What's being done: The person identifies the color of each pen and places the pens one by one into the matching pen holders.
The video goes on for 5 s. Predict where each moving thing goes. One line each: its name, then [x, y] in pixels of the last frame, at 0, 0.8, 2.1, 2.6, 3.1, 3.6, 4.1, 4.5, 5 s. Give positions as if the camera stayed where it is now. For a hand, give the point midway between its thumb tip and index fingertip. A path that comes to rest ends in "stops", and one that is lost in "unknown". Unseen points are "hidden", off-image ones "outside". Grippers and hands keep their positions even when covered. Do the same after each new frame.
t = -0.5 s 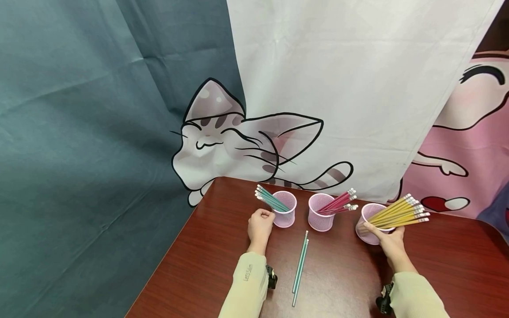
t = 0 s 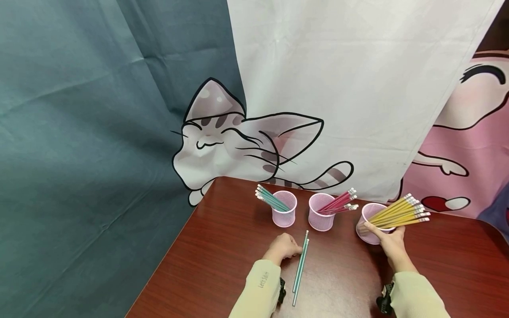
teal pencil with white eraser: [300, 261] [298, 259] [289, 211] [283, 200] [278, 205] [278, 209] stops
left hand: [299, 255] [299, 256] [287, 210] [282, 201] [274, 198] [275, 207] [297, 249] [303, 261] [302, 262]

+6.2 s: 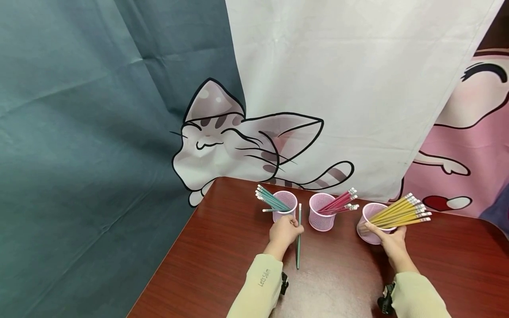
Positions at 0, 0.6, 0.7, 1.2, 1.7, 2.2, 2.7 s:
teal pencil with white eraser: [299, 237] [298, 225] [298, 223] [293, 207] [281, 195] [281, 200] hidden
left hand: [298, 231] [299, 218] [299, 215] [291, 203] [278, 191] [278, 196] unknown

